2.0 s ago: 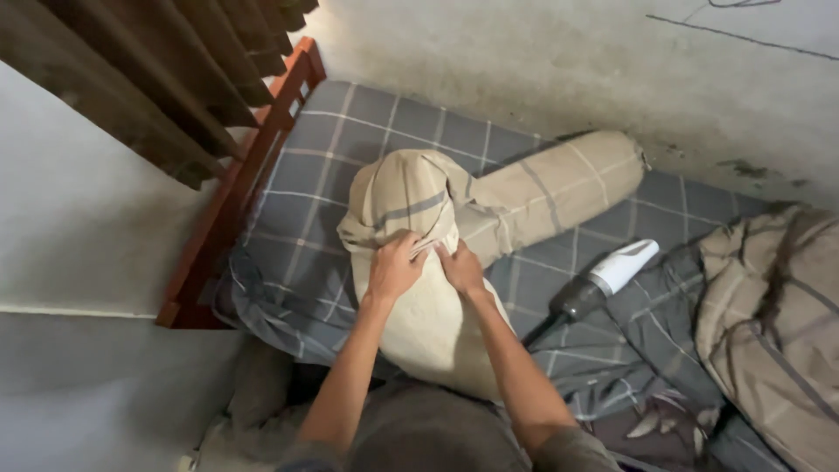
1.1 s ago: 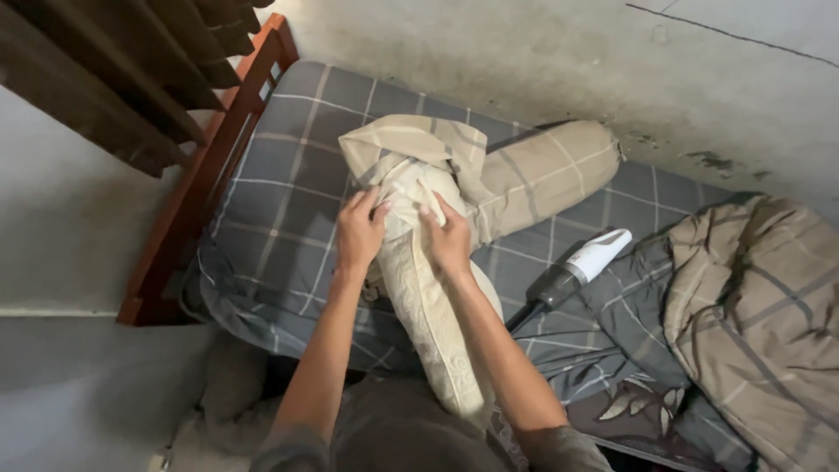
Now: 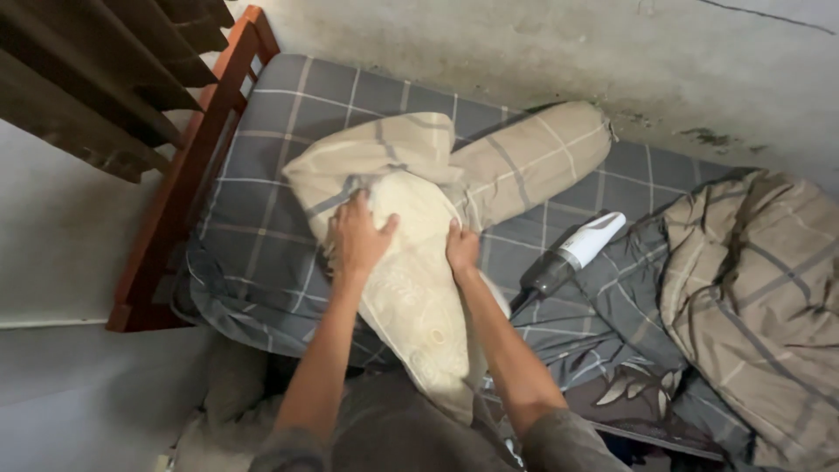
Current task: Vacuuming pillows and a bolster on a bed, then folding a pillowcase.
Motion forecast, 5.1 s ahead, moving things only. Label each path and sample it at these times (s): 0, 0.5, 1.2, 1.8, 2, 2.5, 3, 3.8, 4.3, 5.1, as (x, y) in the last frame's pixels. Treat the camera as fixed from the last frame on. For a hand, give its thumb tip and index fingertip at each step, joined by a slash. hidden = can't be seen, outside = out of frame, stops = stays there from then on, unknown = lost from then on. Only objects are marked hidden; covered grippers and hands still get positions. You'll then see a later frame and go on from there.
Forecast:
cream embossed pillow: (419, 282) (433, 281) (423, 282) (410, 287) (409, 290) (402, 280) (398, 258) (416, 288) stops
beige plaid pillowcase: (367, 155) (386, 142) (367, 160) (341, 164) (319, 169) (349, 177) (426, 156) (438, 174) (412, 176) (396, 169)
left hand: (394, 218)/(365, 192) (379, 214)/(381, 205) (395, 228)/(395, 226) (376, 217)/(365, 199) (379, 221)/(388, 208) (335, 265)/(335, 260) (322, 248)/(322, 252) (349, 228)/(348, 225) (333, 212)/(335, 215) (381, 224)/(374, 214)
right hand: (451, 219)/(451, 234) (444, 198)/(444, 197) (411, 220)/(429, 217) (395, 235)/(415, 206) (385, 226)/(405, 185) (425, 200)/(426, 192) (479, 199)/(463, 191) (488, 228)/(468, 221) (510, 217)/(496, 206) (416, 232)/(429, 219)

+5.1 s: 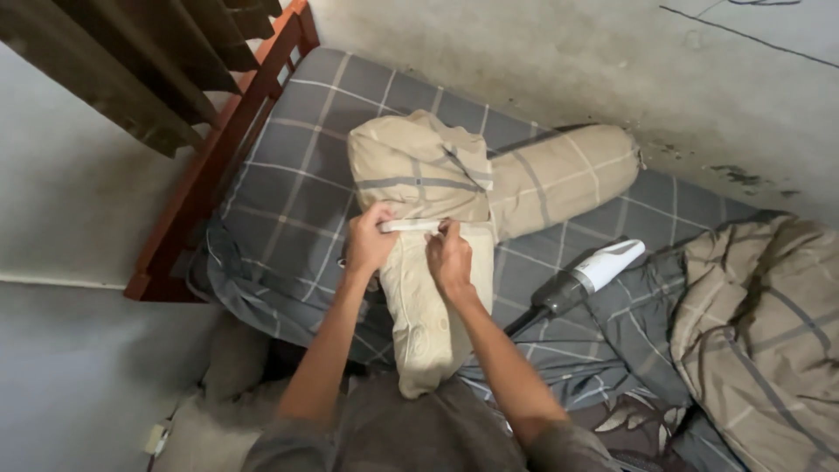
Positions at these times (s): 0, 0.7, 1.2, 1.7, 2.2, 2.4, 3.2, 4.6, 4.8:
cream embossed pillow: (425, 288) (438, 274) (433, 272) (424, 280) (433, 278) (422, 269) (422, 263) (386, 267) (399, 275)
beige plaid pillowcase: (419, 170) (425, 161) (405, 151) (394, 157) (416, 164) (406, 155) (370, 163) (342, 167) (337, 179)
left hand: (397, 222)/(393, 211) (404, 234)/(402, 233) (424, 221)/(413, 212) (410, 222)/(405, 212) (406, 245)/(419, 233) (383, 224)/(384, 220) (404, 241)/(388, 226) (339, 231)/(338, 220) (366, 249)/(368, 240)
right hand: (431, 235)/(445, 224) (480, 198)/(488, 210) (477, 189)/(473, 194) (438, 210)/(454, 204) (475, 220)/(481, 212) (461, 206)/(467, 202) (457, 232)/(464, 234) (424, 210)/(424, 206) (437, 206)/(439, 202)

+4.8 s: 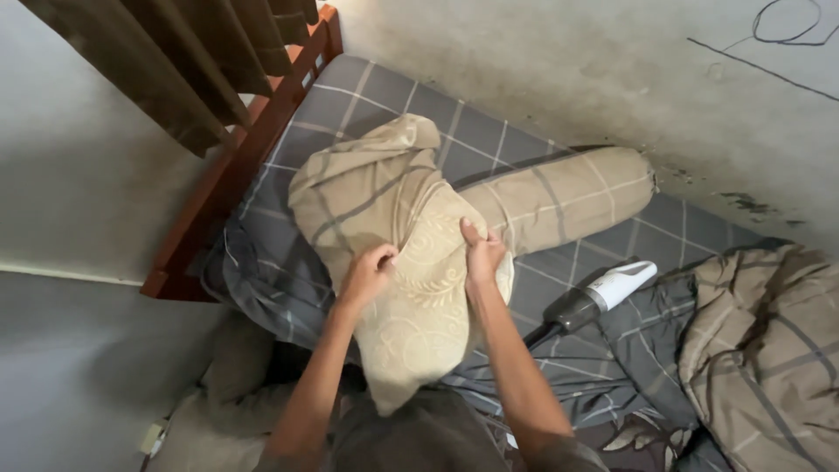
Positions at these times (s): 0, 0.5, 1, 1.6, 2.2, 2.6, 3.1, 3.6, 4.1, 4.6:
cream embossed pillow: (419, 288) (409, 306) (391, 320) (367, 314) (415, 272) (436, 282) (440, 277) (440, 280) (403, 274) (417, 279)
beige plaid pillowcase: (364, 190) (354, 193) (340, 198) (318, 187) (386, 136) (379, 166) (371, 162) (377, 177) (355, 186) (358, 194)
left hand: (388, 261)/(390, 252) (397, 226)/(401, 222) (391, 235)/(384, 230) (359, 225)/(359, 223) (381, 230)/(370, 216) (425, 253)/(427, 247) (418, 237)/(410, 225) (439, 245)/(440, 240) (381, 234)/(379, 230) (432, 289)/(402, 232)
right hand: (463, 223)/(465, 219) (418, 247)/(418, 247) (385, 267)/(396, 260) (376, 270)/(386, 244) (424, 244)/(413, 216) (452, 234)/(464, 220) (451, 267)/(462, 234) (458, 240)/(478, 225) (406, 235)/(428, 225) (419, 237)/(433, 226)

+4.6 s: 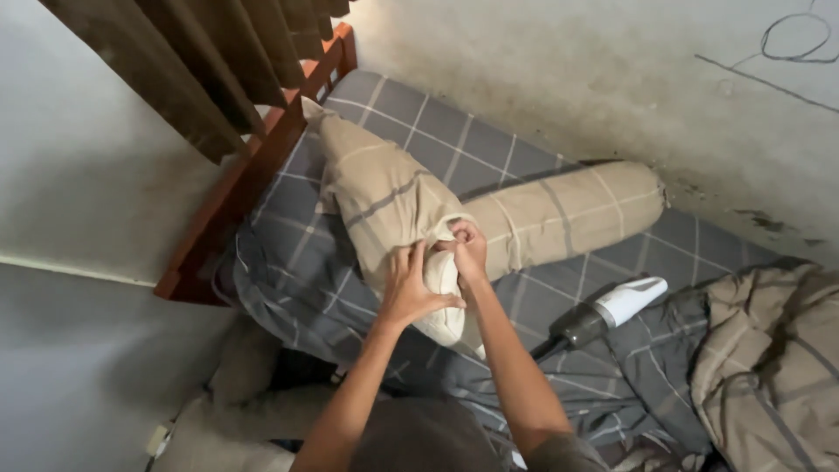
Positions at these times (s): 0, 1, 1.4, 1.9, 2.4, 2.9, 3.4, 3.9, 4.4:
cream embossed pillow: (439, 282) (386, 276) (399, 285) (401, 288) (403, 294) (402, 300) (406, 303) (423, 282) (445, 296)
beige plaid pillowcase: (383, 197) (344, 187) (345, 199) (334, 196) (342, 200) (342, 210) (363, 207) (378, 176) (390, 191)
left hand: (455, 291)/(426, 235) (335, 262)/(329, 252) (360, 270)/(350, 258) (393, 224)/(393, 215) (400, 231)/(406, 225) (399, 246)/(399, 242) (394, 262)/(393, 259) (398, 255)/(383, 238) (433, 267)/(431, 261)
right hand: (441, 240)/(454, 230) (429, 247)/(435, 242) (451, 243)/(458, 241) (416, 240)/(421, 230) (417, 239)/(426, 229) (418, 237)/(434, 229) (431, 232)/(449, 222) (426, 242)/(425, 225) (443, 235)/(461, 209)

